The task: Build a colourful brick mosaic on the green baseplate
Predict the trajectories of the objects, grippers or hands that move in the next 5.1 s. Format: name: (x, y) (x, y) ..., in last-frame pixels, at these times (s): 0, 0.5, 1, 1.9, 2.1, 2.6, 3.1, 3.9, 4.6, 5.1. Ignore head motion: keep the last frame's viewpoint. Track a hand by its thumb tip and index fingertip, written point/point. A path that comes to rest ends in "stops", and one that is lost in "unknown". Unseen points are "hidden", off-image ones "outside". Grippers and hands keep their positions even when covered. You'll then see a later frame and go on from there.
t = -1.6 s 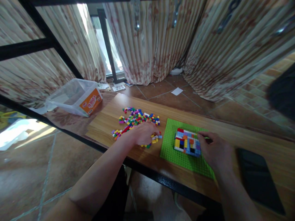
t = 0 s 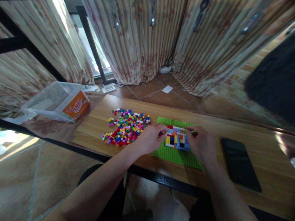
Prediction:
white brick: (164, 132) (169, 135) (173, 139) (172, 138) (172, 139) (173, 143) (174, 143) (174, 144) (173, 145) (174, 142)
left hand: (164, 135)/(168, 135) (174, 138)/(174, 137) (172, 140)/(176, 139) (169, 142)/(174, 137) (169, 142)/(175, 137) (170, 144)/(176, 139) (169, 144)/(176, 142) (173, 145)/(174, 140) (170, 145)/(175, 140) (155, 133)/(160, 133)
right hand: (187, 130)/(185, 130) (187, 130)/(184, 130) (186, 130)/(184, 130) (186, 130)/(183, 130) (181, 132)/(177, 131) (177, 137)/(175, 137) (176, 139)/(174, 138) (173, 139)/(174, 139) (174, 139)/(175, 140) (186, 131)/(184, 134)

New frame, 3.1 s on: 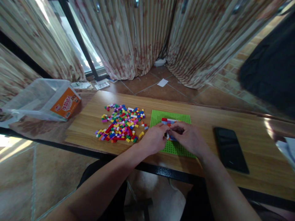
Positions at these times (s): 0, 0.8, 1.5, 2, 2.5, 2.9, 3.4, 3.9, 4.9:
light blue brick: (146, 128) (146, 128) (146, 128) (146, 128) (146, 128) (146, 129) (158, 126) (168, 124) hidden
left hand: (163, 137)/(170, 134) (167, 138)/(168, 133) (165, 138)/(169, 132) (149, 127)/(155, 126) (137, 126)/(142, 127) (146, 129)/(145, 130) (157, 128)/(158, 130) (164, 128)/(167, 128) (166, 129)/(167, 125)
right hand: (170, 131)/(168, 130) (167, 132)/(168, 132) (168, 131)/(169, 133) (179, 123)/(177, 126) (176, 124)/(175, 125) stops

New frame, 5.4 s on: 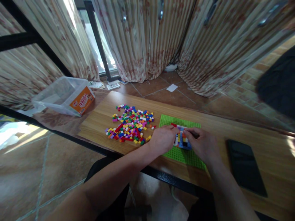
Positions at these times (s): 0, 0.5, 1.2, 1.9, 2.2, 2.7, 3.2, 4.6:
yellow-orange brick: hidden hidden (145, 129) (168, 132) (172, 132) (177, 133) (179, 134) hidden
left hand: (174, 135)/(176, 136) (168, 134)/(169, 134) (143, 129)/(146, 130) (167, 134)/(170, 134) (172, 134)/(173, 135) (180, 137)/(180, 136) (178, 133)/(181, 134) (174, 134)/(180, 132)
right hand: (186, 132)/(183, 132) (185, 131)/(183, 133) (184, 131)/(182, 133) (185, 131)/(182, 133) (185, 131)/(182, 133) (185, 132)/(182, 133) (185, 131)/(182, 133) (179, 134)/(175, 134)

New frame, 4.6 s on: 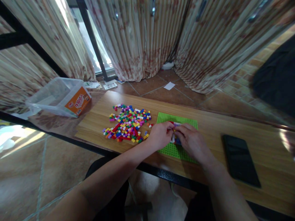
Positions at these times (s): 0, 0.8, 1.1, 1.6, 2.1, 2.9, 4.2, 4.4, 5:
small orange brick: hidden hidden hidden hidden hidden hidden (167, 123) (173, 125) (177, 128)
left hand: (171, 131)/(177, 130) (171, 130)/(176, 131) (170, 136)/(174, 137) (169, 138)/(173, 138) (159, 122)/(163, 123) (149, 115)/(153, 114) (167, 126)/(169, 126) (175, 127)/(176, 126) (178, 130)/(178, 130)
right hand: (176, 132)/(172, 132) (183, 127)/(180, 127) (183, 127)/(180, 128) (181, 126)/(178, 127) (182, 126)/(180, 128) (158, 137)/(154, 137) (176, 127)/(174, 124) (175, 128)/(174, 124) (178, 129)/(176, 127)

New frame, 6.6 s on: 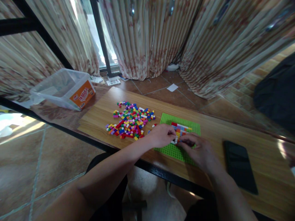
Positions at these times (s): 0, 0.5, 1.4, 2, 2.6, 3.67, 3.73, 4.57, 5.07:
left hand: (174, 136)/(176, 140) (174, 136)/(176, 139) (164, 125)/(167, 128) (136, 120)/(141, 122) (125, 113)/(130, 114) (136, 116)/(137, 117) (140, 117)/(140, 118) (141, 121)/(141, 124) (124, 121)/(125, 118)
right hand: (180, 142)/(178, 142) (181, 140)/(179, 139) (183, 136)/(181, 136) (186, 135)/(184, 134) (176, 136)/(174, 133) (174, 135)/(170, 134) (174, 135)/(170, 134) (173, 136)/(170, 134) (171, 137)/(169, 135)

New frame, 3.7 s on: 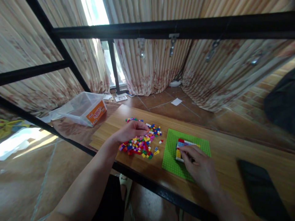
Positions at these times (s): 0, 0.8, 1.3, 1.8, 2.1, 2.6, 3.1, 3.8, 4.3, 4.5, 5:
left hand: (149, 134)/(149, 134) (149, 137)/(149, 139) (133, 137)/(134, 133) (129, 130)/(131, 130) (135, 133)/(135, 131) (127, 134)/(131, 134) (130, 130)/(132, 130) (141, 137)/(143, 137) (145, 139)/(147, 137) (144, 137)/(148, 135) (151, 137)/(153, 139)
right hand: (183, 153)/(178, 151) (182, 154)/(178, 152) (181, 155)/(178, 152) stops

